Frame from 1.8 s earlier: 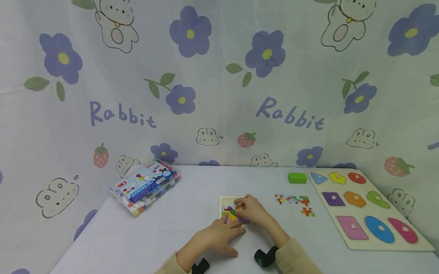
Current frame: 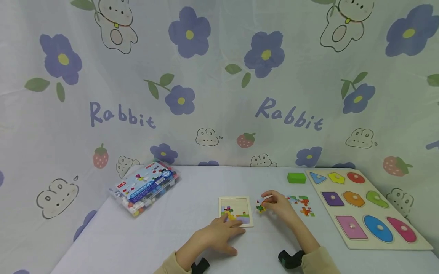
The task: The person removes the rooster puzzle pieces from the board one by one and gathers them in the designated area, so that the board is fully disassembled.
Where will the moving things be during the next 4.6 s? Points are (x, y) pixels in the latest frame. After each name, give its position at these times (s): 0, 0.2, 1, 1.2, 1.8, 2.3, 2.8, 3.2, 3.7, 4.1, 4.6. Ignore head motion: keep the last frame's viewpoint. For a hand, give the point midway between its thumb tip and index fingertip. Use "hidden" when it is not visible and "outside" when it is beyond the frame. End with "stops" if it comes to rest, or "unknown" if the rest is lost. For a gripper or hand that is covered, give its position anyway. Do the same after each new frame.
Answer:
green and purple rooster body puzzle piece: (261, 206) (269, 206) (287, 200) (291, 201) (295, 212) stops
right hand: (259, 202) (268, 201) (289, 195) (293, 197) (295, 207) (295, 206) (287, 197) (279, 194) (267, 194) (254, 195) (237, 202)

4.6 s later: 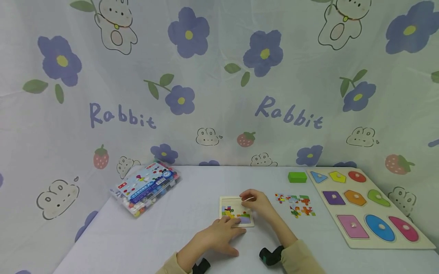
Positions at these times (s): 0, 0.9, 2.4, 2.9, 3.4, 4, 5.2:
pale blue and purple edge puzzle piece: (228, 209) (227, 209) (262, 200) (276, 201) (282, 207) (283, 208) hidden
right hand: (237, 202) (227, 211) (262, 200) (276, 201) (284, 207) (283, 206) (261, 201)

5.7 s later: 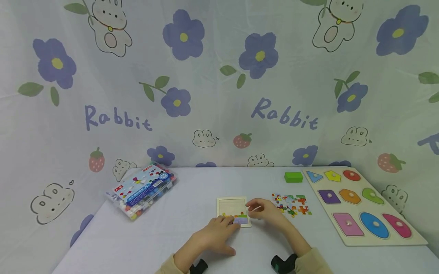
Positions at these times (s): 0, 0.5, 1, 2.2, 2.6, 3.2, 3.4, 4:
green and lavender corner puzzle piece: (242, 218) (241, 218) (242, 218) (281, 214) (299, 218) (309, 224) stops
right hand: (244, 212) (238, 223) (239, 220) (280, 212) (298, 216) (310, 222) stops

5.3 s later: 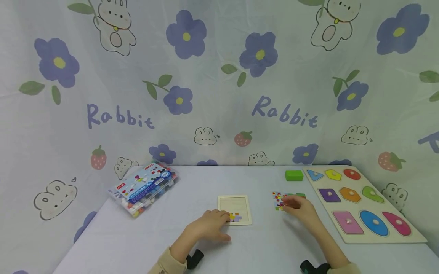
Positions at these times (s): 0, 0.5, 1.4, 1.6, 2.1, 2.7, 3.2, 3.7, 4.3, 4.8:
yellow and lavender edge puzzle piece: (235, 217) (235, 217) (232, 217) (232, 216) (232, 216) (243, 208) (260, 206) (275, 202) (288, 203) (292, 217)
left hand: (227, 233) (225, 234) (221, 228) stops
right hand: (280, 205) (257, 208) (233, 218) (232, 221) (232, 219) (243, 210) (262, 208) (277, 204) (292, 206) (295, 218)

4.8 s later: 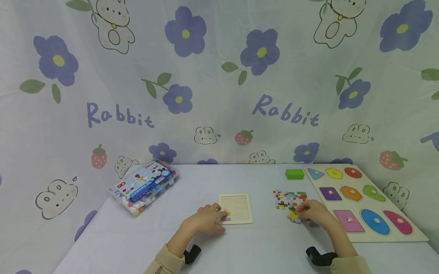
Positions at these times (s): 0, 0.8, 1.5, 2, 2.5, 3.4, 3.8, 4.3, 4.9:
lavender and yellow corner puzzle piece: (226, 216) (226, 216) (226, 216) (226, 216) (226, 216) (224, 215) (229, 213) (248, 209) hidden
right hand: (296, 217) (293, 211) (269, 205) (251, 206) (228, 214) (221, 216) (226, 210) (246, 205) unknown

